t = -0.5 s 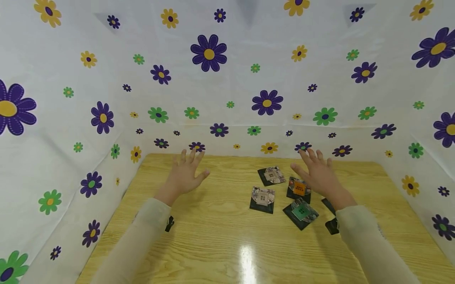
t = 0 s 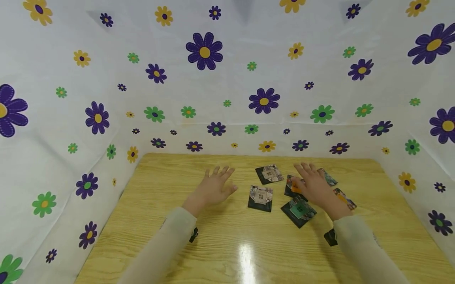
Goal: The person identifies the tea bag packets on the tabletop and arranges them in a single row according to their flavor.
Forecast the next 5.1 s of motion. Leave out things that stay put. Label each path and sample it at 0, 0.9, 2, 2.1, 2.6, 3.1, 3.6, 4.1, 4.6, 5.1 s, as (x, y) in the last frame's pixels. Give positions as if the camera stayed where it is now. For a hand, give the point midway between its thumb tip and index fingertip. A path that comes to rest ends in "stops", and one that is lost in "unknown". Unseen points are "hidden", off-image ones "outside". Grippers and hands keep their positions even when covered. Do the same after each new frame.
beige and black tea bag packet: (260, 198) (261, 199) (227, 182) (223, 181) (204, 178) (189, 176) (178, 176) (168, 176) stops
left hand: (236, 176) (263, 192) (230, 179) (226, 178) (209, 175) (193, 174) unknown
right hand: (292, 171) (291, 184) stops

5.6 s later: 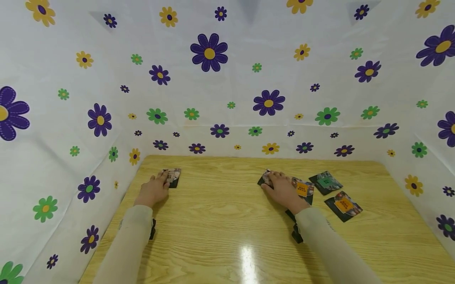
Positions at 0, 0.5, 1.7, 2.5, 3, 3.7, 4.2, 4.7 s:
beige and black tea bag packet: (271, 179) (265, 181) hidden (230, 184) (217, 185) (205, 185) (198, 185) (191, 185)

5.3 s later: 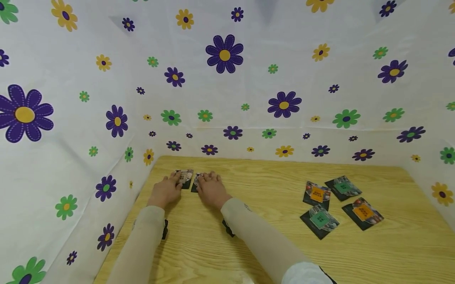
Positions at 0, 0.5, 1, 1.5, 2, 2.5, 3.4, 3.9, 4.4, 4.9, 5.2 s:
orange and black tea bag packet: (317, 195) (317, 195) (317, 195) (317, 195) (317, 195) (317, 195) (309, 192) (297, 190) (284, 188) (268, 188) (263, 187)
right hand: (200, 181) (201, 179) (222, 174) (260, 170) (298, 176) (316, 187) (307, 191) (295, 189) (282, 187) (268, 187) (262, 187)

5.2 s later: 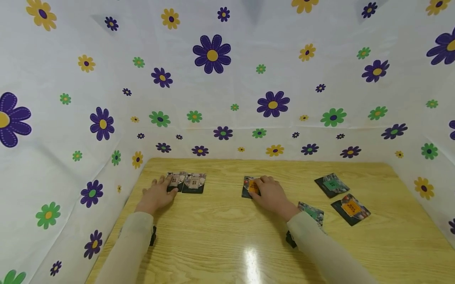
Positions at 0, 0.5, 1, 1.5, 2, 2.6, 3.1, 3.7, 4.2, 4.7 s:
orange and black tea bag packet: (254, 187) (246, 187) (238, 186) (232, 186) (225, 185) stops
right hand: (253, 186) (246, 186) (237, 185) (231, 184) (226, 183) (223, 183) (226, 181) (273, 181) (306, 188) (328, 196)

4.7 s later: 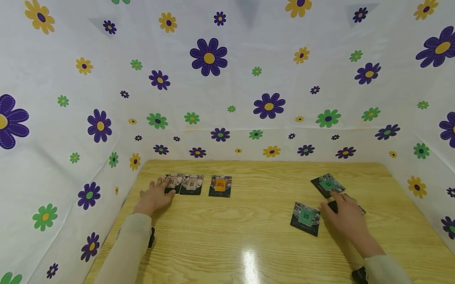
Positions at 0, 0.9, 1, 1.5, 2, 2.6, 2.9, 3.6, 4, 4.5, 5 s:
orange and black tea bag packet: (346, 208) (347, 210) (346, 210) (335, 208) (327, 205) (318, 199) (314, 197) (301, 193) (291, 190) (284, 189) (284, 189)
right hand: (324, 196) (343, 204) (342, 203) (331, 203) (322, 200) (314, 196) (310, 194) (297, 191) (287, 189) (282, 186) (286, 189)

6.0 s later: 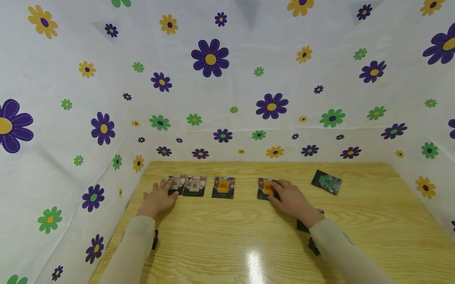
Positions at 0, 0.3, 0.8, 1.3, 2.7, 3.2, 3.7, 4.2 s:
orange and black tea bag packet: (269, 189) (264, 188) (261, 186) (257, 186) (247, 188) stops
right hand: (271, 189) (266, 187) (258, 185) (254, 184) (245, 186) (268, 182) (303, 191) (308, 208)

